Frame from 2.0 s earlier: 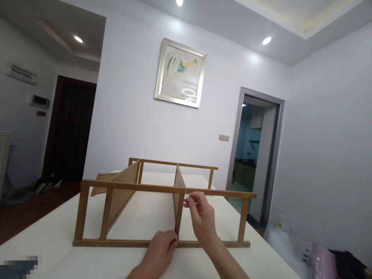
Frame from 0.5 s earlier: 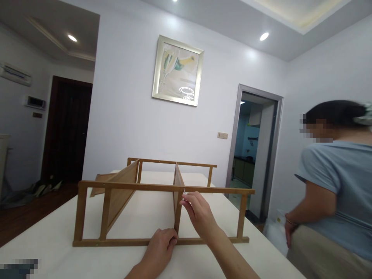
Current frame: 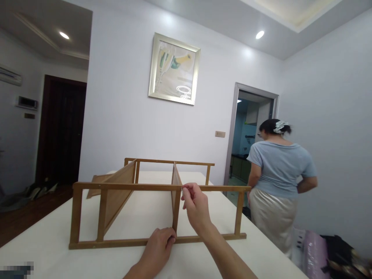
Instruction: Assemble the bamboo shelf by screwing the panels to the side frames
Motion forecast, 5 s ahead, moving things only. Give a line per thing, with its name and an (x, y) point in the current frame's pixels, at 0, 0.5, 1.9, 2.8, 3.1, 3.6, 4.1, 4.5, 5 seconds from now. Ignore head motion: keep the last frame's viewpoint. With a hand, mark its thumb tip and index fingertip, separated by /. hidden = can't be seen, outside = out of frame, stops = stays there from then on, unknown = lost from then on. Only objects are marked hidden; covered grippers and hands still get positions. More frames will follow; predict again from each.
bamboo shelf frame: (175, 198) (175, 198) (175, 198) (175, 198) (175, 198) (175, 198) (175, 198) (176, 197) (188, 195)
metal hex key: (183, 189) (183, 193) (175, 211) (177, 265) (185, 275) stops
small screw: hidden hidden hidden (171, 232) (174, 230) (186, 243) (198, 227) (207, 230) (218, 228)
left hand: (170, 236)/(175, 241) (171, 237)/(175, 241) (171, 236)/(175, 242) (169, 232)/(174, 235) (176, 230)/(177, 230) (188, 239)/(185, 243) (177, 232)/(173, 236) (165, 236)/(167, 239) (179, 233)/(180, 239)
right hand: (185, 188)/(182, 190) (185, 197)/(184, 196) (179, 217)/(176, 220) (184, 271)/(178, 278) (186, 252)/(184, 243) (188, 246)/(184, 246) (203, 231)/(198, 232) (216, 235)/(210, 232) (225, 232)/(222, 228)

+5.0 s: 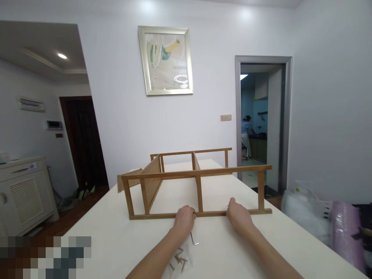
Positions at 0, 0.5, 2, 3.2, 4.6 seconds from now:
bamboo shelf frame: (196, 181) (202, 176) (200, 177) (190, 172) (180, 170)
small screw: (227, 206) hidden hidden (208, 216) (226, 195)
left hand: (192, 213)/(194, 218) (189, 202)/(191, 196) (200, 220)/(210, 221) (199, 238)/(200, 221) (164, 219)/(163, 217)

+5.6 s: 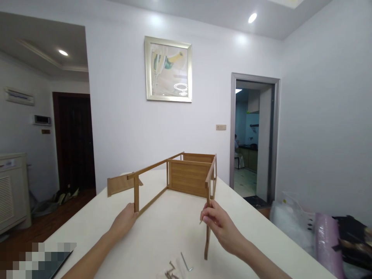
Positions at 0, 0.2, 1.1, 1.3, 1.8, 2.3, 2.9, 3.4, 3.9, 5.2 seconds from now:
bamboo shelf frame: (187, 177) (189, 178) (182, 180) (181, 180) (180, 180) (181, 182) (184, 188) (184, 193) (183, 194) (182, 197)
small screw: (201, 222) (189, 223) (153, 223) (165, 215) (187, 200) (202, 198) (202, 214) (197, 222) (197, 220) (192, 229)
left hand: (136, 211)/(136, 211) (135, 206)/(135, 207) (151, 253)/(166, 240) (155, 244)/(162, 234) (159, 237)/(159, 241) (150, 241)/(152, 242) (127, 229)/(129, 228) (116, 225)/(118, 223) (154, 237)/(161, 223) (152, 244)/(154, 246)
right hand: (203, 214)/(201, 222) (192, 216)/(190, 224) (159, 219)/(155, 223) (153, 222)/(150, 224) (191, 199)/(188, 202) (205, 197)/(204, 201) (205, 209)/(204, 216) (201, 219)/(199, 226) (200, 218)/(199, 225) (196, 224)/(195, 230)

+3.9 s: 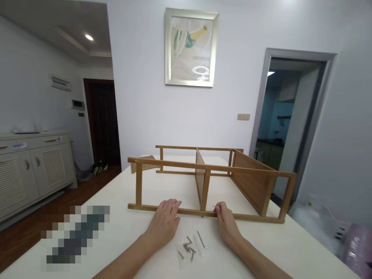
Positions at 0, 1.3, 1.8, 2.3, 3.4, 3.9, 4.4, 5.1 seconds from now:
small screw: (214, 206) (209, 213) (206, 215) (207, 211) (207, 215) (207, 214) (211, 196) (205, 178)
left hand: (174, 214)/(179, 203) (171, 219)/(173, 221) (170, 221)/(172, 224) (177, 212)/(178, 213) (198, 176)/(204, 171) (198, 174)/(204, 171) (201, 177)/(206, 170) (202, 176)/(206, 170)
right hand: (218, 205)/(216, 211) (213, 210)/(212, 215) (209, 214)/(208, 219) (212, 211)/(209, 214) (210, 215)/(208, 218) (211, 213)/(209, 217) (215, 200)/(213, 200) (208, 179)/(206, 184)

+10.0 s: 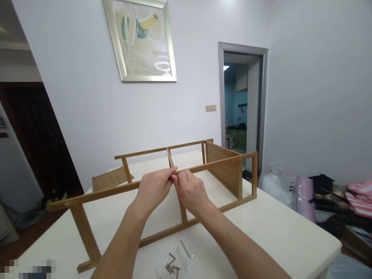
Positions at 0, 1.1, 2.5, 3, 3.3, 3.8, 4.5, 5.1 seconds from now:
left hand: (169, 176)/(177, 169) (171, 177)/(177, 168) (176, 176)/(175, 174) (173, 174)/(182, 177) (175, 175)/(177, 176) (175, 173)/(181, 178) (173, 173)/(177, 176) (175, 173)/(177, 176)
right hand: (174, 177)/(178, 182) (178, 195)/(184, 201) (191, 198)/(195, 205) (190, 199)/(194, 205) (190, 199)/(194, 206) (189, 199)/(194, 206) (187, 204)/(190, 210) (188, 206)/(189, 212)

